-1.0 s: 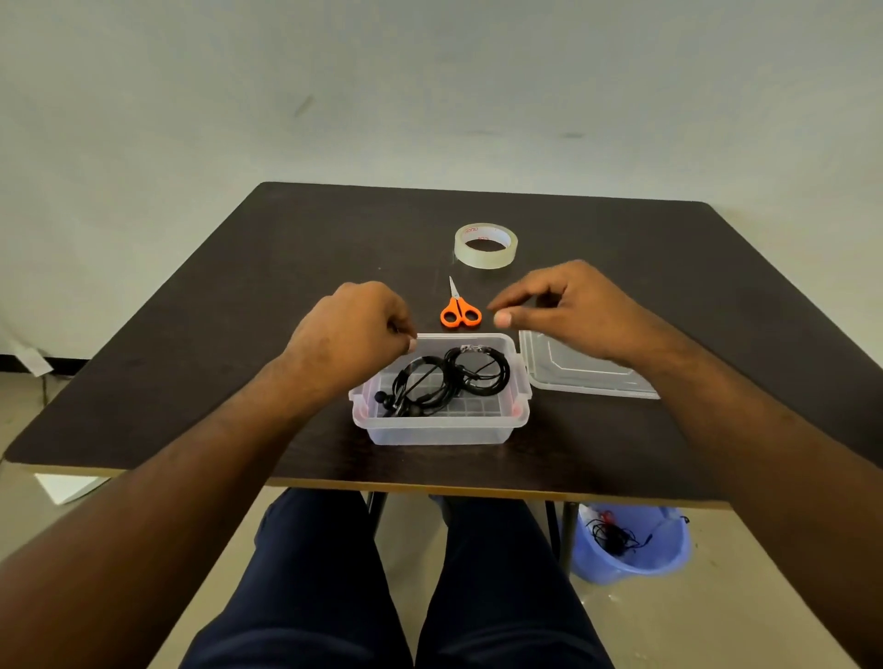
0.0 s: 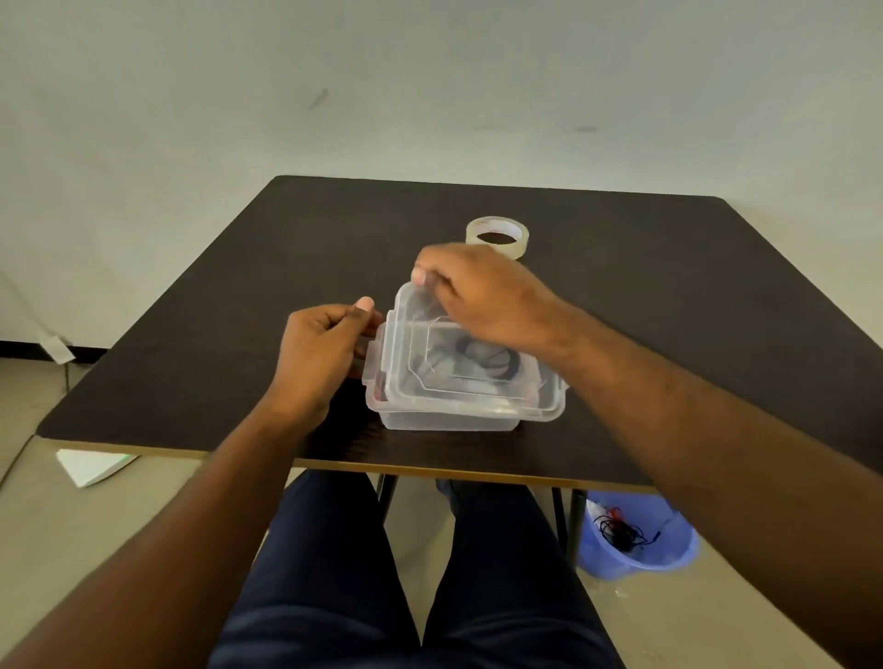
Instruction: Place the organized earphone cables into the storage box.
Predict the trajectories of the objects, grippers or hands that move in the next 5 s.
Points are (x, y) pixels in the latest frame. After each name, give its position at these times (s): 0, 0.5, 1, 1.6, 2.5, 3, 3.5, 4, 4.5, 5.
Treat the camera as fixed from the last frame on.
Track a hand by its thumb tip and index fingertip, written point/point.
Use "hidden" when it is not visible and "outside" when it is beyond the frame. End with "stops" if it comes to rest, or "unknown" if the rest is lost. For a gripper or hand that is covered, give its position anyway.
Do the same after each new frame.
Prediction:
clear plastic storage box with orange latches: (448, 386) (447, 389) (449, 389) (455, 384) (477, 344) (648, 232) (704, 192) (684, 201) (693, 186) (693, 186)
clear plastic box lid: (472, 356) (445, 367) (447, 368) (453, 365) (477, 324) (659, 204) (713, 167) (691, 177) (701, 163) (701, 163)
left hand: (366, 298)/(387, 321) (366, 313)/(374, 357) (382, 323)/(393, 319) (386, 319)/(397, 291) (415, 291)/(416, 287) (577, 192)/(553, 167) (628, 267)/(640, 198) (620, 267)/(639, 207) (632, 261)/(620, 217) (494, 324)/(482, 296)
right hand: (422, 270)/(420, 288) (390, 296)/(397, 308) (393, 305)/(420, 322) (461, 305)/(506, 354) (514, 289)/(518, 286) (719, 197)/(717, 192) (771, 167)/(768, 169) (733, 178)/(733, 173) (687, 163)/(685, 181) (512, 264)/(492, 233)

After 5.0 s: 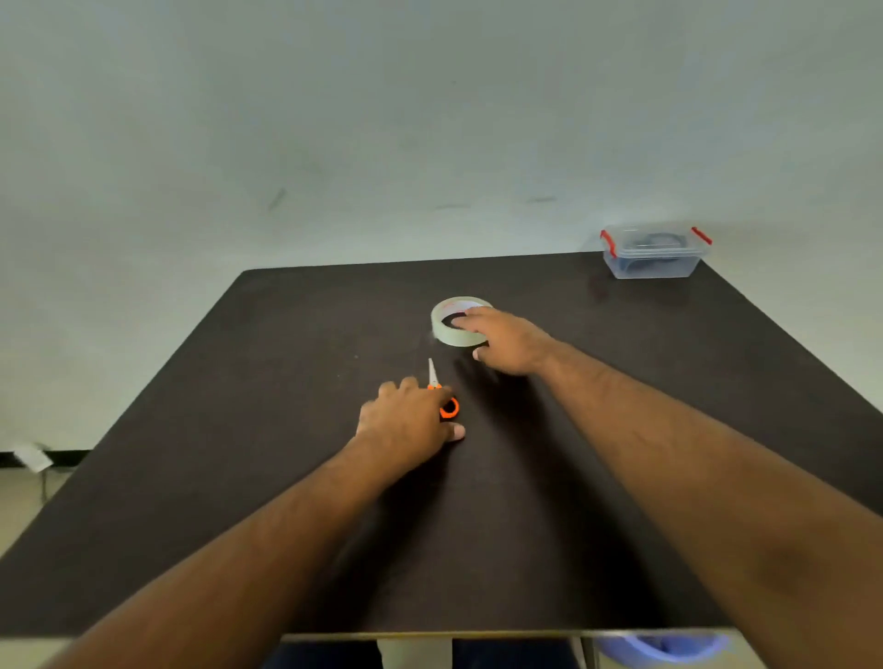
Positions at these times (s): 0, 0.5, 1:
roll of clear tape: (461, 321) (540, 310) (706, 298)
orange-handled scissors: (439, 392) (434, 371) (585, 335)
left hand: (463, 428)/(449, 394) (448, 391)/(450, 373) (600, 351)/(591, 349)
right hand: (479, 352)/(456, 320) (548, 338)/(535, 332) (717, 318)/(709, 303)

